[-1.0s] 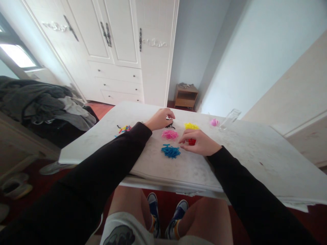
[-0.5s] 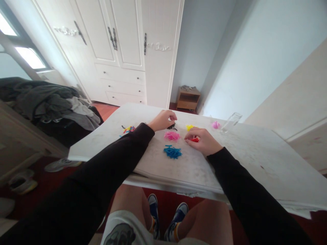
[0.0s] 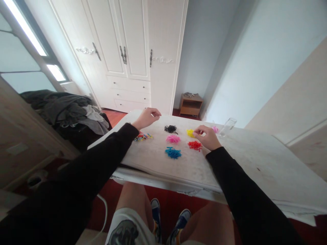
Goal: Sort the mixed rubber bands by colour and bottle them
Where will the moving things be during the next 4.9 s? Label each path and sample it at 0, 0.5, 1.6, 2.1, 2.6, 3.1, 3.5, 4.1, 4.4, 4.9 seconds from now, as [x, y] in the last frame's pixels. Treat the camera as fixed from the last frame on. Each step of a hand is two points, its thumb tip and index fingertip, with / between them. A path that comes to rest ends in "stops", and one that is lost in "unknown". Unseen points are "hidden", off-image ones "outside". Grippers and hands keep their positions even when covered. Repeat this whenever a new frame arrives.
left hand: [159, 118]/[160, 117] [139, 133]/[138, 130] [162, 128]/[159, 124] [194, 132]/[190, 129] [142, 129]/[144, 128] [142, 140]/[143, 138] [140, 140]/[141, 139] [137, 138]/[137, 139] [141, 140]/[142, 141] [144, 140]/[144, 141]
right hand: [194, 133]/[195, 135] [194, 134]/[195, 136] [194, 133]/[195, 136] [188, 133]/[188, 134] [198, 131]/[198, 132] [199, 131]/[199, 131] [200, 132]/[198, 132] [199, 133]/[198, 133] stops

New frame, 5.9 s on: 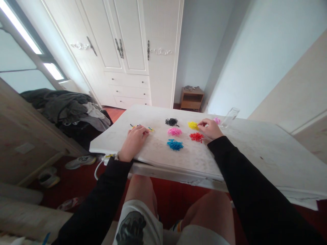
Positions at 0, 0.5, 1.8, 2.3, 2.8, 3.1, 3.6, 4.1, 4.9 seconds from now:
left hand: [147, 134]/[149, 134] [149, 133]/[150, 135] [172, 134]/[171, 134] [170, 138]/[170, 139] [170, 139]/[172, 140] [170, 140]/[172, 141] [172, 142]/[172, 140] [172, 142]/[173, 141] [148, 132]/[150, 129]

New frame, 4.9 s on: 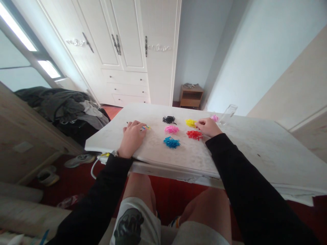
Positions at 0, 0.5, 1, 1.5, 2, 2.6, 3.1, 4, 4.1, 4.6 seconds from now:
left hand: [145, 130]/[147, 128] [144, 129]/[146, 132] [150, 129]/[152, 130] [165, 137]/[165, 130] [167, 139]/[167, 131] [165, 139]/[165, 131] [167, 141]/[164, 131] stops
right hand: [195, 124]/[197, 130] [195, 125]/[198, 130] [195, 124]/[197, 129] [183, 132]/[181, 134] [175, 146]/[169, 143] [198, 120]/[196, 122] [181, 132]/[179, 132] [173, 144]/[170, 143] [176, 134]/[174, 134] [178, 133]/[175, 130]

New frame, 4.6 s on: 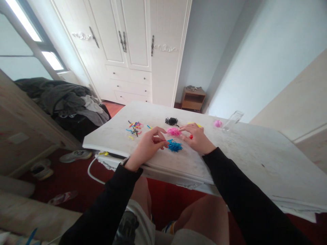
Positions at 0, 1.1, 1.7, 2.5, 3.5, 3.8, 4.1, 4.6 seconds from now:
clear bottle: [233, 121] [233, 121] [233, 121] [233, 121] [239, 132] [236, 128] [248, 113] [256, 124]
left hand: [169, 143]/[165, 135] [169, 138]/[165, 137] [171, 143]/[167, 141] [168, 141]/[167, 141] [168, 142]/[167, 143] stops
right hand: [181, 136]/[178, 133] [173, 145]/[170, 145] [179, 135]/[179, 140] [208, 121]/[205, 124] [247, 132]/[244, 130] [242, 134]/[241, 129] [245, 122]/[252, 118] [255, 118]/[259, 116]

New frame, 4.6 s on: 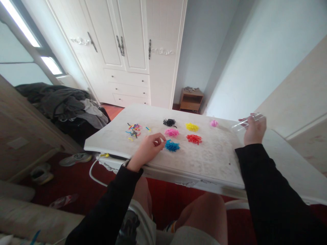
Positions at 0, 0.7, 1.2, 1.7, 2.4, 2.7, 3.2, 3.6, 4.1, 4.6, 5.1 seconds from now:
clear bottle: [247, 122] [229, 126] [230, 126] [230, 126] [229, 125] stops
black rubber band: hidden hidden hidden hidden hidden hidden [163, 134] [161, 135] [162, 134] [172, 123] [172, 122]
left hand: [165, 142]/[165, 143] [164, 140]/[164, 141] [132, 136]/[132, 133] [131, 133]/[132, 134] [130, 137]/[131, 136] [135, 136]/[136, 136] [161, 136]/[162, 137] [159, 136]/[159, 136] [158, 137]/[159, 137] stops
right hand: [247, 117]/[251, 115] [221, 124]/[232, 117] [235, 119]/[243, 115] [236, 119]/[242, 115] [235, 120]/[240, 116] [241, 122]/[251, 116] [175, 124]/[173, 125] [164, 134]/[160, 135] [164, 133]/[163, 135] [174, 124]/[172, 126] [174, 124]/[171, 123]

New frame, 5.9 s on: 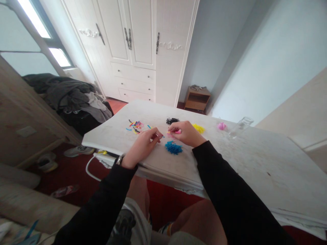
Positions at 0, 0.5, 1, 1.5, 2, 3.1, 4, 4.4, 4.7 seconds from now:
yellow rubber band: [168, 133] [201, 125] hidden hidden hidden hidden hidden hidden hidden
blue rubber band: hidden hidden [164, 138] [164, 137] [175, 139] hidden hidden hidden hidden
left hand: [159, 138]/[161, 139] [160, 139]/[161, 141] [162, 139]/[162, 140] [162, 138]/[163, 140] [164, 138]/[164, 136] [162, 138]/[164, 139] [136, 132]/[137, 132] [134, 130]/[135, 131] [139, 127]/[138, 129]
right hand: [173, 133]/[169, 133] [204, 126]/[201, 123] [171, 138]/[171, 137] [168, 142]/[164, 140] [171, 135]/[177, 141] [168, 137]/[172, 143] [172, 130]/[178, 137] [174, 127]/[179, 134] [174, 127]/[180, 135]

